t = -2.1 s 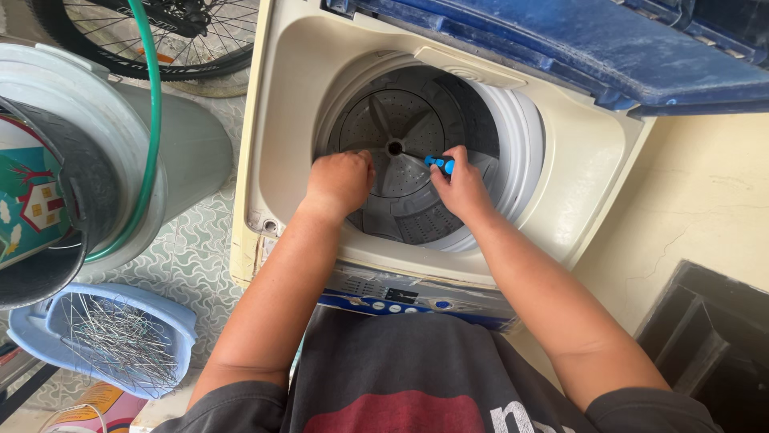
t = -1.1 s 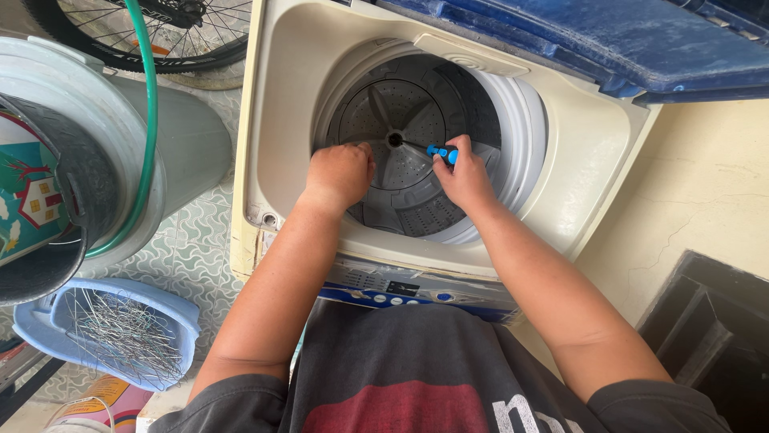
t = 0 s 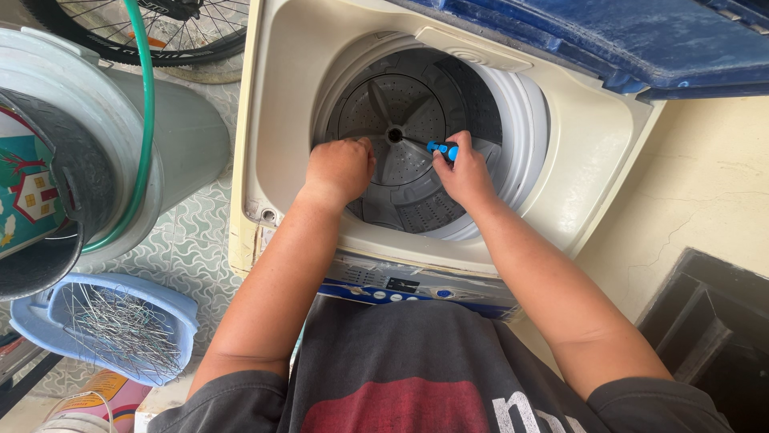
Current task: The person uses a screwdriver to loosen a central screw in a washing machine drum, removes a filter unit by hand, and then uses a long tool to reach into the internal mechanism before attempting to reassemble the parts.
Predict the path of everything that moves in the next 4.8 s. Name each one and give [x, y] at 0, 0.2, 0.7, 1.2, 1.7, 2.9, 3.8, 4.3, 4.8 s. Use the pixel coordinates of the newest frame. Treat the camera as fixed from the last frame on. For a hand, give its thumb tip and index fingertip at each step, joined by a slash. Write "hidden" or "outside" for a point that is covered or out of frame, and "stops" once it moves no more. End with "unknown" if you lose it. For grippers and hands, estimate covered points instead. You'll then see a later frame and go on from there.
blue and black handled screwdriver: [434, 147] [431, 150] [420, 145] [416, 139] [413, 140] [410, 134] [406, 134] [411, 139] [413, 137]
left hand: [369, 159]/[363, 159] [370, 158]/[363, 158] [371, 155]/[365, 154] [371, 153]/[366, 151] [369, 155]/[363, 154] [353, 163]/[361, 158] stops
right hand: [435, 153]/[450, 142] [429, 162]/[443, 147] [415, 157]/[429, 138] [415, 150]/[432, 135] [413, 152]/[427, 138] [409, 159]/[407, 124] [404, 146]/[417, 134] [410, 150]/[428, 135] [411, 150]/[429, 139]

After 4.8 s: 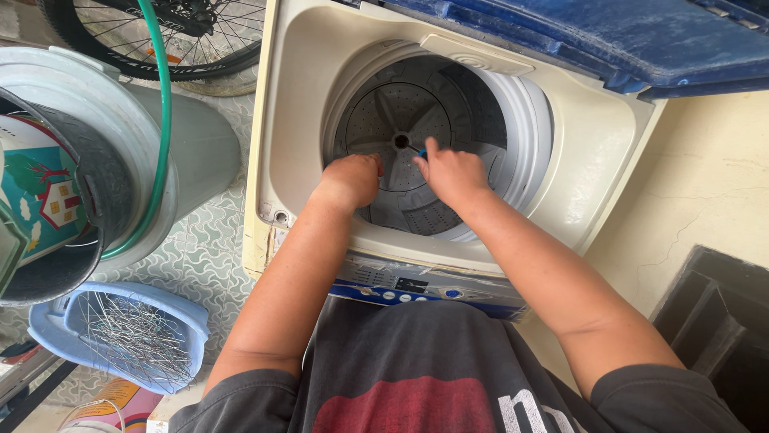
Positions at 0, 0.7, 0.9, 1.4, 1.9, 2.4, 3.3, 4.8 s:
right hand: [419, 164]/[437, 153] [416, 165]/[440, 147] [425, 170]/[427, 142] [423, 177]/[429, 151] [420, 175]/[418, 143] [418, 169]/[427, 138] [420, 170]/[419, 142] [418, 166]/[427, 154]

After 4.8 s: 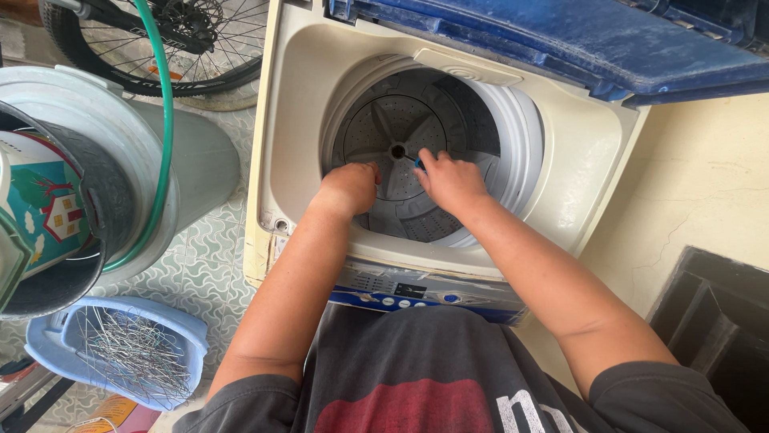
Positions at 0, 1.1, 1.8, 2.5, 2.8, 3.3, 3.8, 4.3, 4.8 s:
blue and black handled screwdriver: [418, 162] [420, 154] [425, 154] [434, 160] [473, 186] outside outside [291, 423] [302, 356]
left hand: [365, 189]/[375, 181] [359, 200]/[370, 187] [362, 200]/[374, 189] [365, 196]/[378, 184] [396, 192]/[390, 144] [333, 271]/[320, 270] [318, 417]/[334, 421] [361, 410]/[373, 411] [362, 358]/[371, 359]
right hand: [420, 175]/[428, 163] [420, 166]/[424, 154] [430, 172]/[436, 150] [454, 175]/[449, 155] [511, 179]/[530, 160] [733, 284]/[694, 182] [366, 414]/[353, 395] outside/[354, 426] [359, 359]/[362, 348]

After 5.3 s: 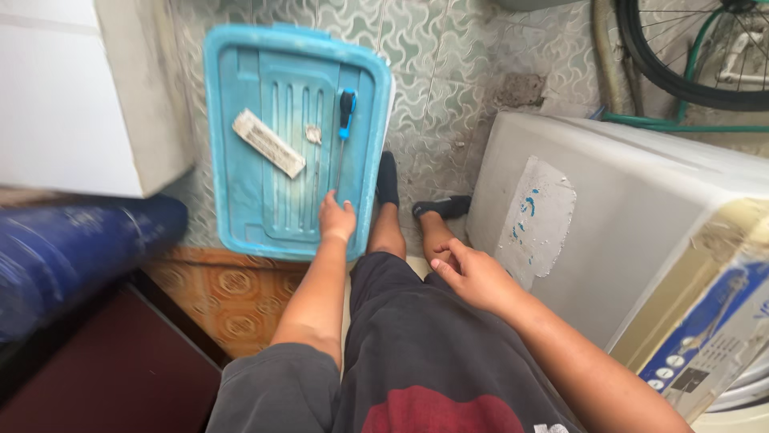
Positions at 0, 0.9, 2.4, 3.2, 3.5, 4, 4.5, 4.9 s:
left hand: [348, 198]/[330, 185] outside outside outside outside outside outside outside
right hand: [434, 263]/[437, 250] outside [631, 151]/[624, 151] [638, 153]/[620, 149] [649, 150]/[634, 143] [626, 158]/[626, 147] [637, 133]/[630, 136] [643, 136]/[635, 135]

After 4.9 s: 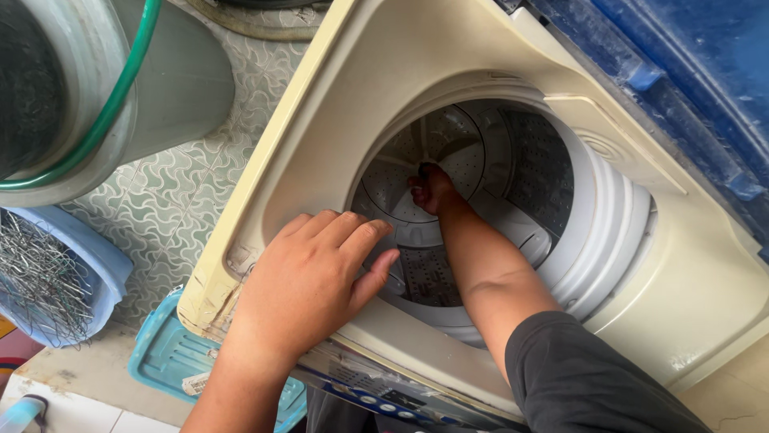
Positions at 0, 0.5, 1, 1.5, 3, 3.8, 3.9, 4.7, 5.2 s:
left hand: [395, 261]/[383, 234] [396, 255]/[384, 228] [401, 251]/[388, 223] [410, 251]/[398, 224] [393, 245]/[393, 218] [393, 245]/[399, 216] [393, 244]/[398, 215] [391, 248]/[400, 216] [388, 242]/[396, 210]
right hand: [423, 168]/[421, 169] [437, 191]/[425, 176] [422, 194]/[426, 178] [420, 194]/[411, 160] [429, 212]/[444, 217] [421, 190]/[412, 157] [422, 194]/[413, 162] [423, 191]/[414, 162] [422, 198]/[415, 174]

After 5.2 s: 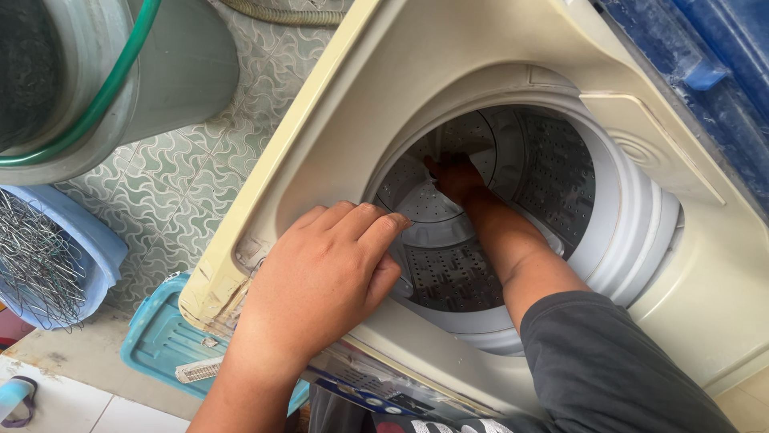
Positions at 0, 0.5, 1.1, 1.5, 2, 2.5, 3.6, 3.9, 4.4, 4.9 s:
left hand: [390, 261]/[399, 228] [389, 241]/[414, 220] [426, 194]/[448, 185] [415, 178]/[441, 171] [407, 186]/[431, 178] [413, 205]/[433, 199] [415, 321]/[429, 297] [400, 320]/[404, 293] [406, 332]/[430, 324] [399, 310]/[417, 280]
right hand: [435, 186]/[428, 161] [402, 184]/[403, 167] [382, 139]/[385, 103] [384, 147]/[377, 105] [400, 162]/[387, 119] [440, 154]/[433, 139] [500, 368]/[511, 331] [470, 425]/[480, 392] outside outside

